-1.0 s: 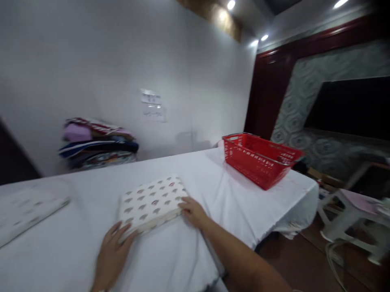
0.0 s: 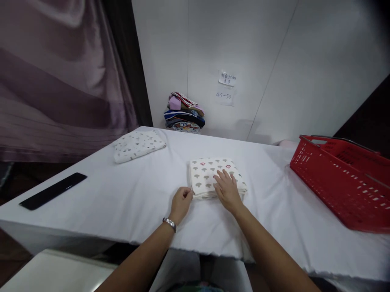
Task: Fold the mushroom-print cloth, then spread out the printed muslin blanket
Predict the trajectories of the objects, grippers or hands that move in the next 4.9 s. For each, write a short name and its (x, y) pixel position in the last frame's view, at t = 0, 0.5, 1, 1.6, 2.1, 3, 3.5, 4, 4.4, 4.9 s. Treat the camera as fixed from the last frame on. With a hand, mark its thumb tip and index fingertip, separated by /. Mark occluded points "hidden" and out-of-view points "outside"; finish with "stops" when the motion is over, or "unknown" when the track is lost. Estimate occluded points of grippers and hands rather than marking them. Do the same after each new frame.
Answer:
folded mushroom-print cloth: (216, 177) (217, 176) (216, 176) (215, 176) (213, 177) (211, 183) (212, 185) (212, 184) (211, 159) (209, 162)
left hand: (192, 191)/(192, 193) (192, 192)/(191, 197) (192, 195)/(192, 198) (195, 184)/(191, 189) (199, 174)/(196, 177) (204, 180)/(199, 170) (192, 176)/(189, 170) (194, 172)/(188, 177) (195, 153)/(189, 153) (195, 159)/(187, 155)
right hand: (216, 187)/(213, 179) (201, 196)/(198, 191) (197, 194)/(193, 195) (214, 183)/(209, 181) unknown

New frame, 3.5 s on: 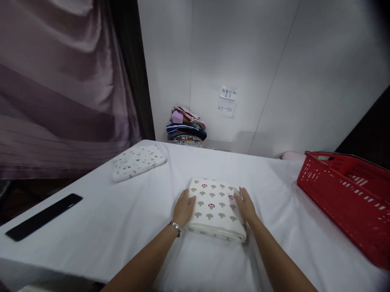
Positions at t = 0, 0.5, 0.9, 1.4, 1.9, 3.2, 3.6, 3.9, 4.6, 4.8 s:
folded mushroom-print cloth: (215, 208) (216, 208) (214, 178) (212, 181) stops
left hand: (194, 197)/(191, 190) (196, 194)/(190, 198) (197, 171)/(190, 171) (197, 177)/(189, 173) (231, 198)/(236, 196) (225, 197)/(227, 193) (222, 196)/(224, 194) (219, 195)/(220, 193) (222, 195)/(224, 197) (223, 195)/(224, 196)
right hand: (233, 197)/(236, 189) (236, 203)/(243, 196) (232, 178)/(239, 171) (241, 192)/(240, 190) (238, 203)/(236, 196) (234, 200)/(236, 191) (236, 200)/(235, 193) (235, 200)/(233, 193) (235, 199)/(231, 195) (235, 200)/(230, 196)

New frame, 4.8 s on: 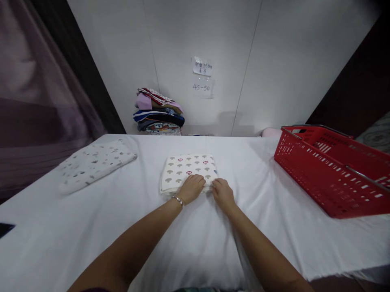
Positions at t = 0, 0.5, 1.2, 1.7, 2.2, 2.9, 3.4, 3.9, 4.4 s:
left hand: (202, 185)/(204, 186) (203, 187)/(204, 187) (209, 189)/(209, 186) (211, 186)/(210, 186) (211, 187)/(210, 186) (158, 192)/(162, 190) (165, 187)/(162, 195) (163, 186)/(160, 189) (174, 188)/(169, 190)
right hand: (215, 188)/(210, 184) (216, 187)/(211, 184) (217, 189)/(214, 183) (216, 188)/(214, 182) (216, 187)/(214, 182) (216, 189)/(215, 183) (216, 189)/(215, 183) (216, 190)/(214, 183) (216, 182)/(219, 176)

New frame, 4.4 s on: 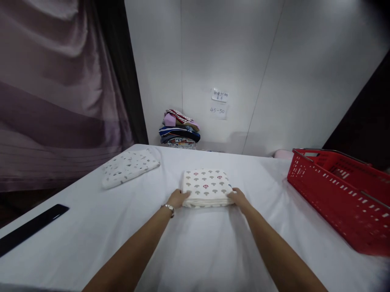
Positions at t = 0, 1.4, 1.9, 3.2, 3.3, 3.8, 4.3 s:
folded mushroom-print cloth: (207, 187) (210, 197) stops
left hand: (192, 194)/(186, 196) (191, 196)/(189, 202) (190, 194)/(187, 197) (200, 206)/(199, 207) (200, 207)/(199, 208) (198, 207)/(192, 215) (194, 210)/(191, 217)
right hand: (229, 194)/(232, 189) (221, 193)/(223, 184) stops

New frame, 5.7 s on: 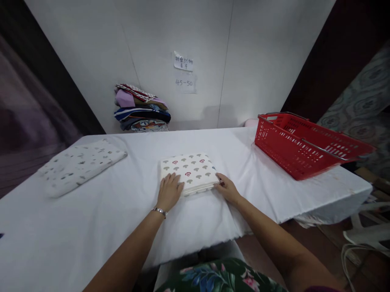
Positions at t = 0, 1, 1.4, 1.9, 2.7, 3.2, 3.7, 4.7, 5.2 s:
folded mushroom-print cloth: (189, 173) (190, 174) (190, 174) (195, 175) stops
left hand: (182, 183)/(180, 176) (172, 182)/(170, 176) (173, 180)/(162, 179) (177, 190)/(172, 185) (183, 201)/(188, 198) (180, 204)/(188, 201) (179, 200)/(186, 196) (167, 188)/(168, 183) (164, 174)/(169, 169)

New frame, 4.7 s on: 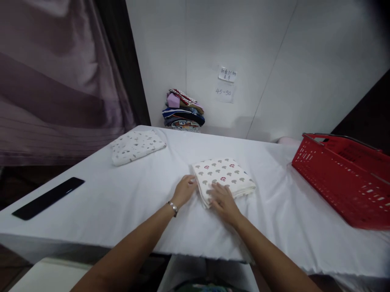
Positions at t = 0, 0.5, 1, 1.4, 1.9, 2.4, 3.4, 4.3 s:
left hand: (195, 183)/(197, 178) (193, 169)/(198, 166) (194, 193)/(194, 182) (194, 192)/(194, 182) (190, 195)/(200, 182) (211, 181)/(210, 171) (214, 165)/(211, 159) (209, 161)/(203, 156)
right hand: (212, 201)/(209, 192) (244, 180)/(247, 175) (230, 161)/(229, 154) (214, 189)/(216, 179) (214, 188)/(216, 178) (214, 167)/(219, 159) (221, 166)/(228, 162) (229, 179)/(234, 173)

